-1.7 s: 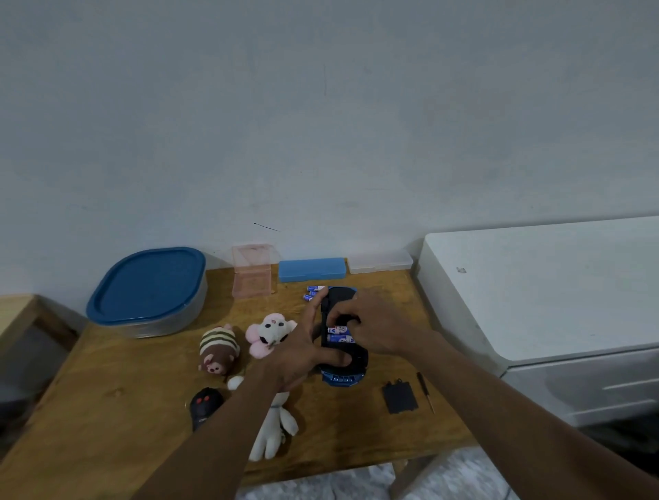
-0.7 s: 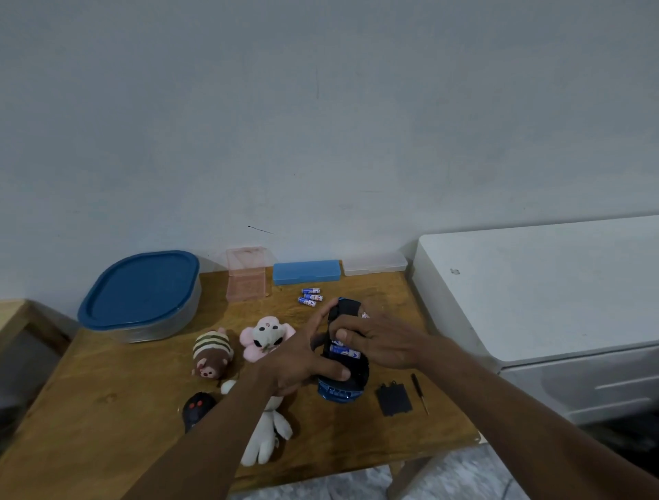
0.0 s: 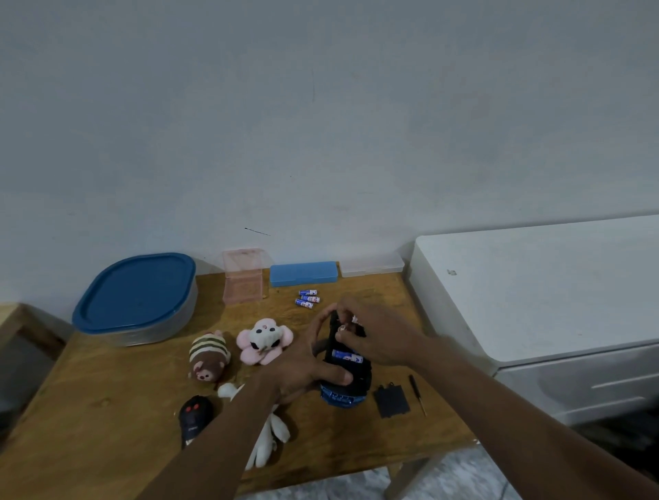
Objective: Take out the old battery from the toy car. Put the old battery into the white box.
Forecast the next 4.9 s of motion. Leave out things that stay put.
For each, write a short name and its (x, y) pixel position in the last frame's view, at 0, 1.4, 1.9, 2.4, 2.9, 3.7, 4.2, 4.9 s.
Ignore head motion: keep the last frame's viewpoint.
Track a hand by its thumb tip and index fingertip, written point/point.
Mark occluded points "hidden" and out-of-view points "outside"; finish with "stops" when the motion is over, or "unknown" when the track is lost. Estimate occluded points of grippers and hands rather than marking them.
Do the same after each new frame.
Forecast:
blue and black toy car: (347, 359) (323, 319) (323, 315) (327, 321) (322, 326) (336, 367) (333, 367) (330, 370)
bunch of old blue batteries: (350, 333) (359, 313) (361, 323) (353, 313) (356, 312) (372, 344) (393, 355) (425, 330)
left hand: (350, 384)/(347, 309) (336, 343)/(300, 281) (331, 341)/(298, 278) (337, 346)/(305, 280) (328, 352)/(300, 284) (342, 387)/(326, 327) (350, 379)/(330, 347) (345, 317)/(326, 303)
right hand: (335, 330)/(338, 326) (340, 312)/(338, 310) (349, 308)/(345, 298) (337, 319)/(336, 316) (333, 292)/(330, 296) (357, 312)/(358, 324) (375, 328)/(379, 341) (400, 315)/(408, 321)

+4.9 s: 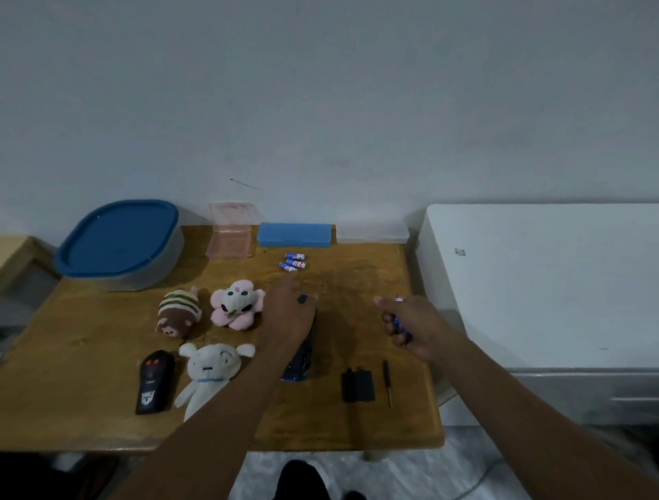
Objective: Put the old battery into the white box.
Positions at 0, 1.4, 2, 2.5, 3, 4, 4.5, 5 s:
bunch of old blue batteries: (399, 322) (408, 243) (408, 243) (408, 243) (409, 232) (362, 230) (360, 234) hidden
left hand: (314, 293)/(297, 274) (367, 233)/(366, 216) (359, 247)/(356, 234) (364, 233)/(355, 229) (365, 213)/(366, 212) (365, 209)/(369, 208) (360, 215)/(368, 213) (360, 230)/(366, 225)
right hand: (374, 300)/(381, 308) (393, 238)/(400, 238) (396, 237)/(401, 240) (398, 235)/(401, 240) (396, 229)/(402, 236) (365, 230)/(373, 226) (382, 228)/(379, 226) (395, 229)/(401, 219)

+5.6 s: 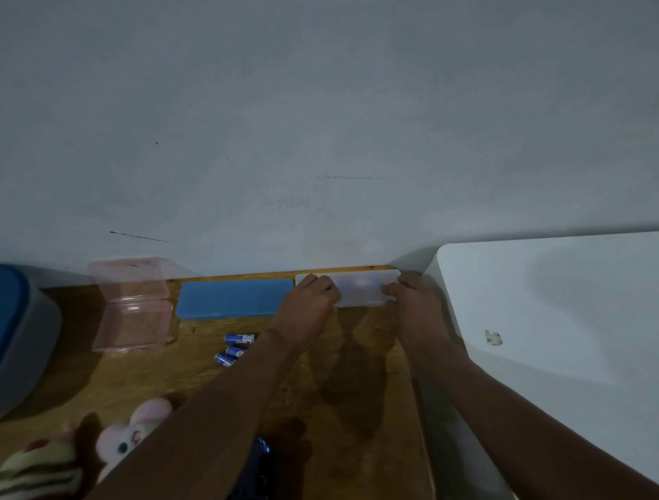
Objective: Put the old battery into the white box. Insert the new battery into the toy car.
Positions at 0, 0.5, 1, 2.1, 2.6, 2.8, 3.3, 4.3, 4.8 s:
blue and black toy car: (256, 474) (256, 474) (256, 474) (269, 454) (214, 373) (196, 364) (184, 361) (227, 365) (219, 367)
new blue battery: (224, 360) (224, 360) (224, 360) (224, 360) (224, 360) (224, 360) (213, 369) (174, 402) (164, 401)
left hand: (329, 301)/(335, 291) (332, 304)/(341, 278) (263, 466)/(249, 418) outside/(219, 451) (154, 453)/(142, 364) (144, 427)/(127, 347) (132, 416)/(107, 347) (156, 460)/(137, 358) (151, 462)/(139, 359)
right hand: (385, 295)/(385, 285) (372, 310)/(382, 279) (319, 471)/(327, 427) outside/(269, 459) (219, 376)/(221, 369) (239, 360)/(238, 358) (229, 385)/(220, 366) (187, 388)/(193, 390) (172, 389)/(190, 383)

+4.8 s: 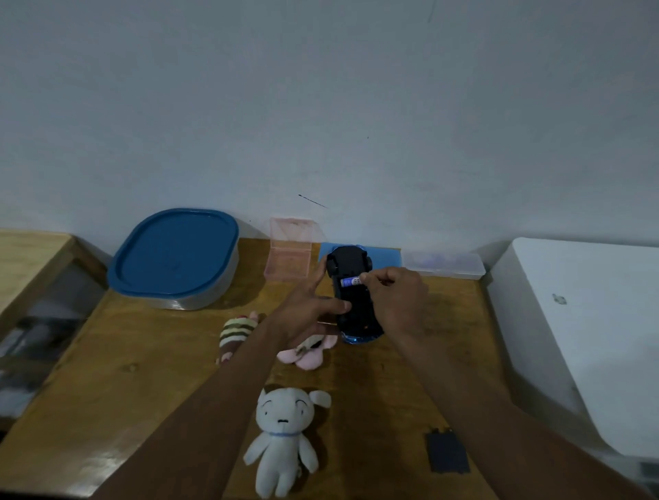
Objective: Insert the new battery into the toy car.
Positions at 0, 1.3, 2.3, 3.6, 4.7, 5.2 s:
blue and black toy car: (353, 294) (332, 283) (336, 282) (337, 280) (335, 273) (346, 272)
new blue battery: (352, 281) (332, 274) (334, 272) (332, 272) (333, 266) (343, 262)
new blue battery: hidden (360, 292) (368, 270) (335, 280) (335, 276) (344, 273)
new blue battery: (362, 284) (362, 284) hidden hidden (377, 263) (358, 260)
left hand: (349, 310)/(337, 257) (324, 301)/(322, 257) (328, 300)/(322, 254) (329, 298)/(321, 252) (329, 291)/(319, 251) (337, 294)/(323, 245)
right hand: (366, 269)/(369, 273) (371, 297)/(365, 291) (377, 259)/(379, 257) (340, 266)/(335, 265) (374, 262)/(370, 249) (362, 250)/(367, 250)

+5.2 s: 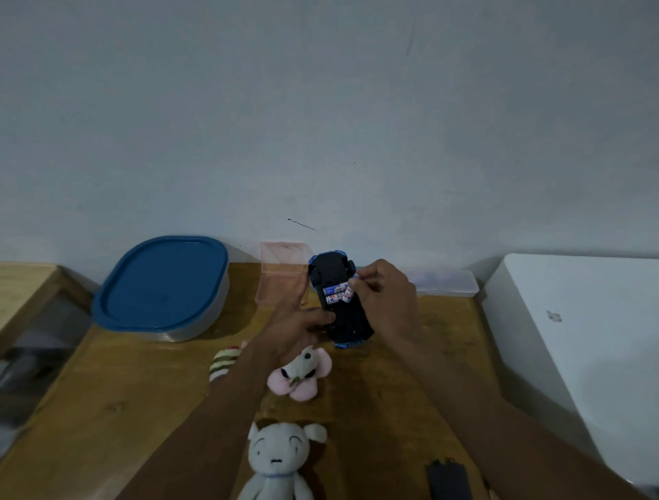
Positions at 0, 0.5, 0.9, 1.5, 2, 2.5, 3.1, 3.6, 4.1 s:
new blue battery: (351, 288) (358, 289) (346, 292) (337, 298) (340, 298) (346, 310) (342, 288) (345, 302) (339, 299)
left hand: (331, 322)/(315, 271) (328, 320)/(312, 268) (328, 316)/(310, 263) (326, 313)/(313, 257) (333, 311)/(323, 256) (332, 324)/(328, 273) (328, 321)/(327, 270) (327, 318)/(322, 267) (326, 314)/(322, 261)
right hand: (354, 277)/(360, 277) (351, 289)/(349, 279) (357, 281)/(360, 273) (344, 291)/(347, 289) (348, 290)/(329, 280) (342, 314)/(332, 304) (345, 286)/(342, 282) (353, 294)/(337, 285) (347, 297)/(343, 282)

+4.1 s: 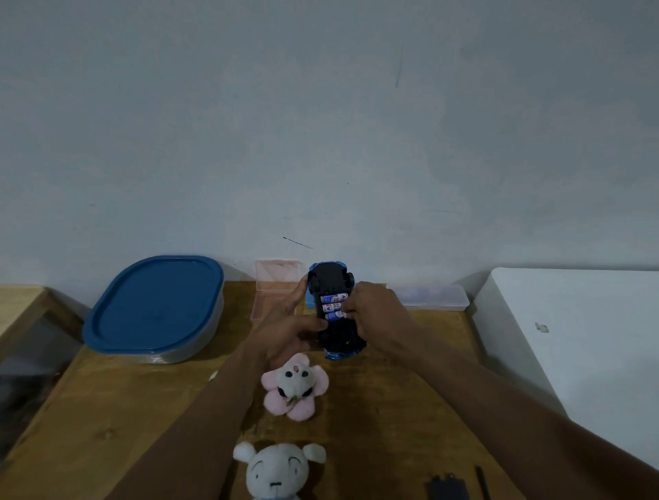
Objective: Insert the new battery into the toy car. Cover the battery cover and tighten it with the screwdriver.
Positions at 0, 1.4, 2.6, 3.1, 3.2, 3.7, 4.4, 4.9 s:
blue and black toy car: (336, 309) (383, 387) (413, 493) outside outside (439, 487) (424, 474) (425, 474)
new blue battery: (334, 298) (382, 373) (411, 477) (413, 490) (413, 489) (427, 469) hidden hidden
new blue battery: (333, 307) (382, 383) (412, 490) outside outside (438, 483) hidden hidden
new blue battery: (337, 315) (382, 393) outside outside outside (439, 498) hidden hidden
black battery cover: (447, 489) (447, 489) (449, 496) (455, 499) (457, 496) (460, 461) (420, 461) (424, 466)
left hand: (325, 331)/(319, 278) (373, 409)/(363, 340) outside/(387, 432) outside/(389, 443) outside/(389, 444) outside/(409, 421) outside/(401, 408) outside/(403, 410)
right hand: (345, 314)/(340, 298) (404, 371)/(405, 361) outside/(460, 478) outside/(476, 493) (483, 496)/(482, 496) (492, 468)/(492, 459) (451, 463)/(449, 450) (452, 463)/(454, 457)

